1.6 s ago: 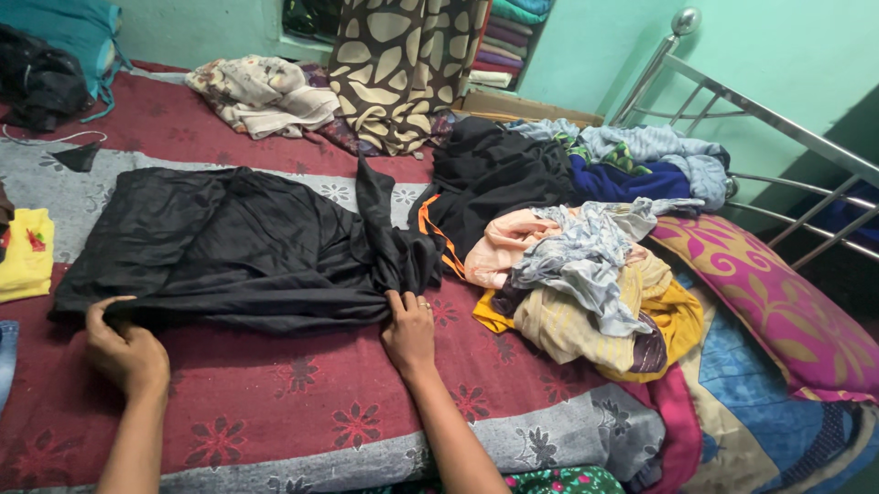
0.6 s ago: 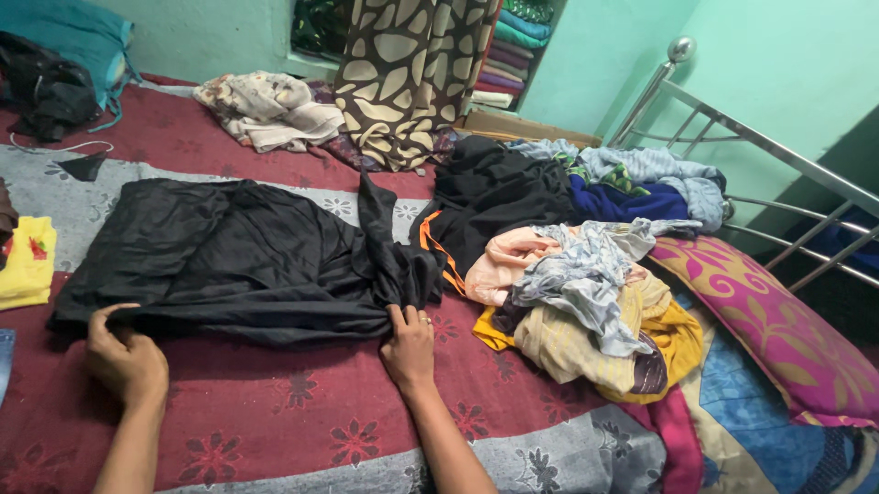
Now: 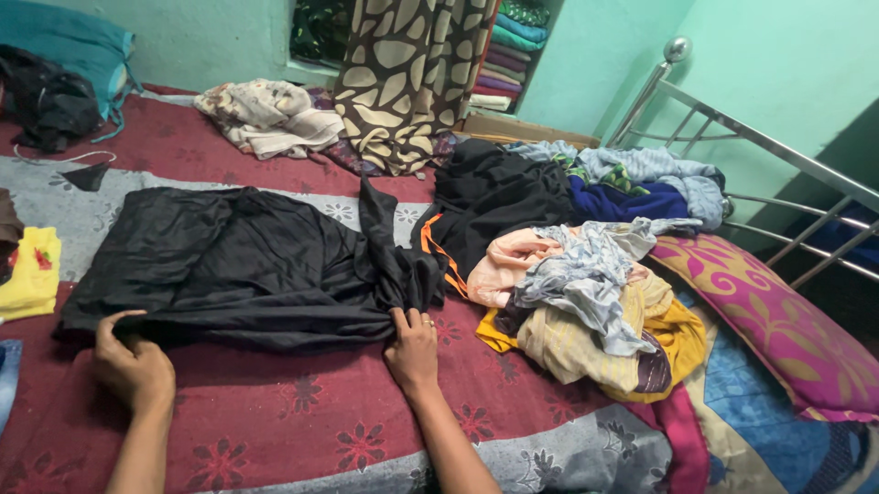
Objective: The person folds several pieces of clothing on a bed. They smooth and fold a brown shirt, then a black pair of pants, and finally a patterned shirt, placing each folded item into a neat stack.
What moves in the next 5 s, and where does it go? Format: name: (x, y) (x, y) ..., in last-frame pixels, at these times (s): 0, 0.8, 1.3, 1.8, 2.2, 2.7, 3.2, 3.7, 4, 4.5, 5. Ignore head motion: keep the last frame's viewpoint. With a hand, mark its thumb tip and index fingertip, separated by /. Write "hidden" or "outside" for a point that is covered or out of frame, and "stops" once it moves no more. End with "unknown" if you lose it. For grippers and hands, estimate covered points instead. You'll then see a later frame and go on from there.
left hand: (131, 339)/(140, 324) (141, 337)/(150, 321) (133, 337)/(139, 318) (133, 340)/(137, 320) (141, 335)/(145, 317) (133, 334)/(143, 322) (130, 339)/(136, 321) (123, 339)/(127, 318) (128, 343)/(126, 319) (114, 332)/(123, 318) (123, 337)/(121, 316)
right hand: (400, 340)/(393, 312) (399, 335)/(397, 309) (402, 334)/(399, 292) (417, 333)/(390, 305) (383, 262)/(395, 235) (467, 255)/(460, 244) (466, 266)/(459, 245) (468, 274)/(463, 250) (466, 276)/(464, 254) (468, 284)/(467, 263) (458, 291)/(465, 274)

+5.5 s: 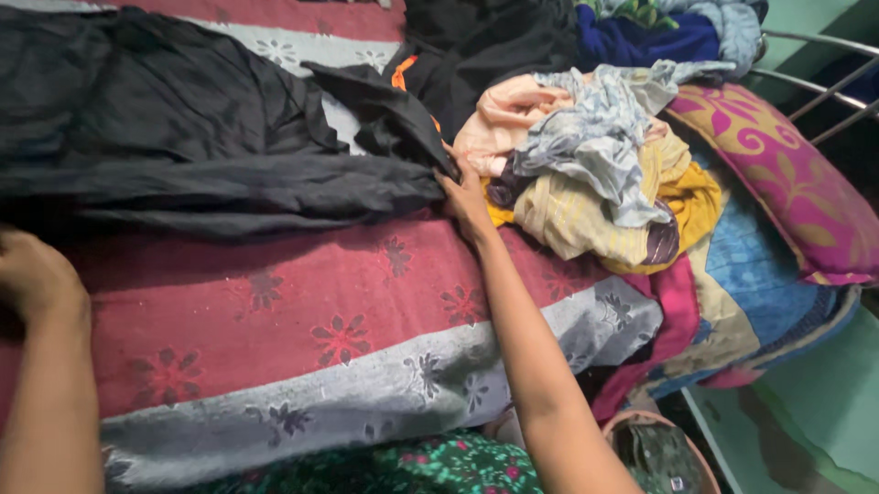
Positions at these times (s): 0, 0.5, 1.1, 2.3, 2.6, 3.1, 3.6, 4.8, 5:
black pants: (172, 130) (172, 133) (180, 139) (171, 156) (180, 151) (162, 90) (130, 150) (141, 136) (151, 140)
left hand: outside/(17, 224) outside (10, 226)/(3, 200) (8, 244)/outside outside outside outside outside outside
right hand: (433, 176)/(439, 145) (438, 177)/(439, 151) (486, 183)/(478, 168) (460, 90)/(434, 75) (470, 99)/(483, 97) outside (400, 148)/(411, 127) (431, 145)/(435, 114) (420, 162)/(430, 109)

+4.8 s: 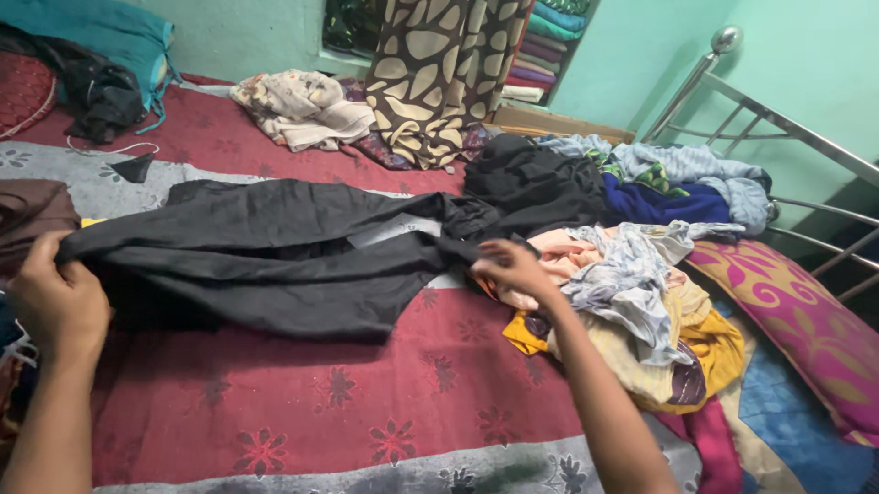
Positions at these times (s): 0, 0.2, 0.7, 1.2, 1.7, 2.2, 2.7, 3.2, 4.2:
black pants: (275, 261) (279, 264) (293, 269) (295, 271) (281, 274) (292, 274) (300, 287) (292, 296) (304, 291)
left hand: (64, 272)/(75, 251) (54, 277)/(60, 258) (51, 300)/(63, 291) (72, 318)/(79, 305) (97, 315)/(101, 301) (89, 320)/(95, 305) (85, 296)/(93, 278) (56, 296)/(71, 271) (57, 284)/(50, 254)
right hand: (482, 272)/(486, 248) (472, 286)/(482, 244) (566, 251)/(566, 234) (545, 280)/(543, 281) (442, 232)/(451, 211) (541, 178)/(536, 176) (576, 288)/(570, 281) (422, 369)/(414, 323) (449, 359)/(445, 346)

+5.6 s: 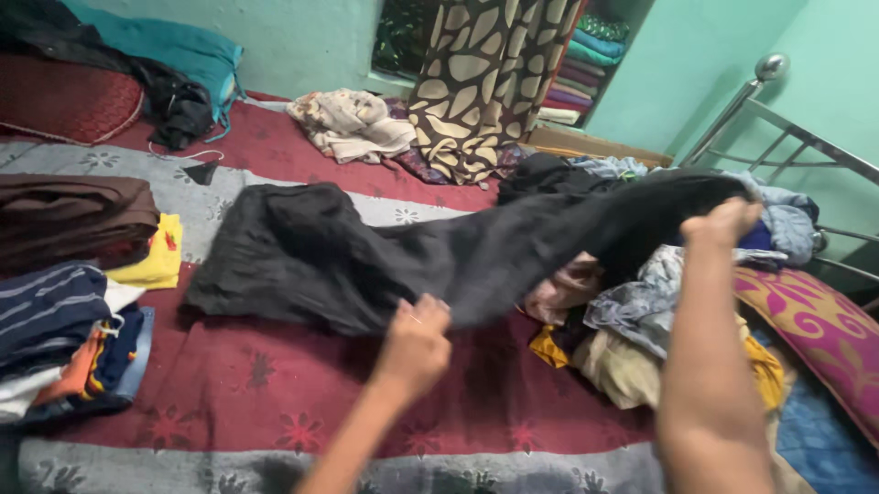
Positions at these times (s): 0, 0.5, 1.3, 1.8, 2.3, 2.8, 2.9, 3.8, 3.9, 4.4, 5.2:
black pants: (419, 261) (383, 278) (372, 306) (383, 300) (390, 302) (390, 303) (393, 302) (390, 303) (393, 303) (384, 304) (377, 309)
left hand: (440, 339)/(442, 314) (485, 371)/(483, 348) (294, 380)/(281, 358) (336, 319)/(340, 285) (333, 325)/(339, 301) (300, 232)/(315, 213) (277, 293)/(290, 259) (230, 351)/(239, 331) (228, 350)/(238, 332) (233, 343)/(237, 318) (253, 240)/(246, 252)
right hand: (740, 186)/(751, 172) (412, 266)/(404, 247) (379, 296)/(373, 286) (368, 312)/(355, 300) (408, 290)/(402, 286) (470, 251)/(465, 234) (430, 321)/(424, 310) (312, 295)/(334, 288) (320, 293)/(339, 286) (300, 270)/(290, 266) (295, 363)/(284, 340)

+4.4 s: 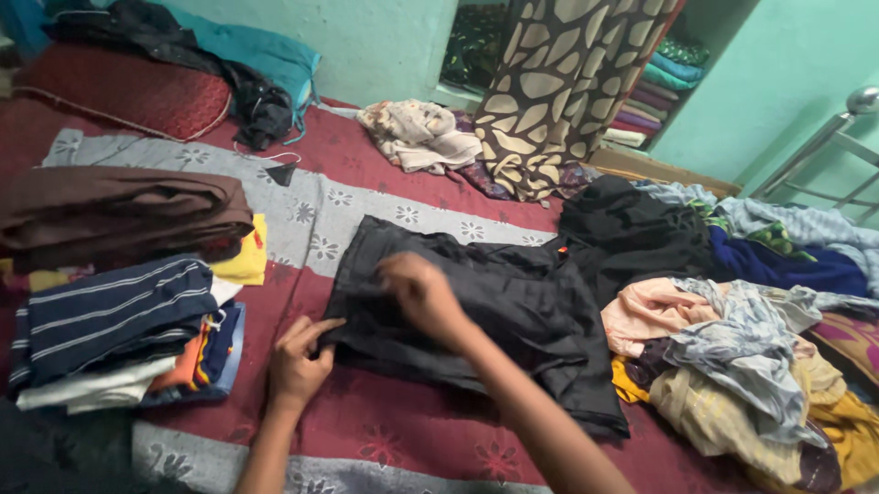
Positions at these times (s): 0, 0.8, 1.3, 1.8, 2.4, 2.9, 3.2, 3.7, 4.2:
left hand: (329, 344)/(335, 321) (358, 248)/(349, 259) (371, 134)/(369, 131) (310, 314)/(310, 310) (307, 336)/(299, 319) (369, 239)/(342, 227) (374, 234)/(340, 209) (358, 225)/(353, 220) (303, 268)/(327, 239)
right hand: (398, 279)/(391, 275) (395, 370)/(387, 347) (548, 371)/(556, 376) (615, 428)/(624, 412) (622, 447)/(630, 446) (564, 267)/(572, 260) (561, 280)/(558, 242) (611, 275)/(600, 262) (674, 328)/(662, 315)

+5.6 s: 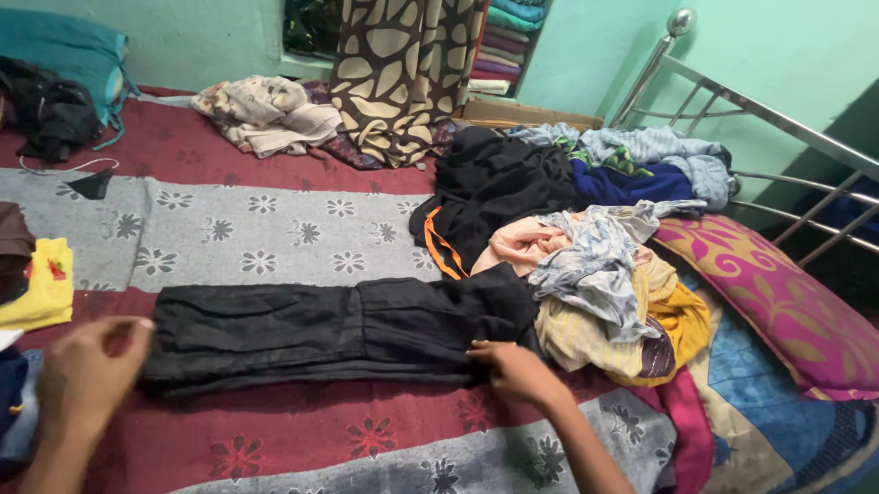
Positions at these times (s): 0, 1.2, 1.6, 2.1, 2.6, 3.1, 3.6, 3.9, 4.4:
black pants: (343, 332) (273, 325) (301, 314) (398, 320) (415, 325) (404, 330) stops
left hand: (156, 333)/(145, 332) (96, 318)/(99, 302) (116, 267)/(84, 207) (484, 277)/(478, 246) (390, 304)/(381, 268) (377, 312)/(368, 277) (390, 324)/(373, 281) (392, 324)/(375, 284) (322, 306)/(301, 306)
right hand: (494, 367)/(471, 349) (441, 298)/(452, 272) (283, 393)/(325, 313) (284, 390)/(326, 339) (294, 389)/(322, 368) (380, 306)/(388, 276) (430, 311)/(439, 281) (429, 306)/(438, 278) (425, 322)/(435, 289)

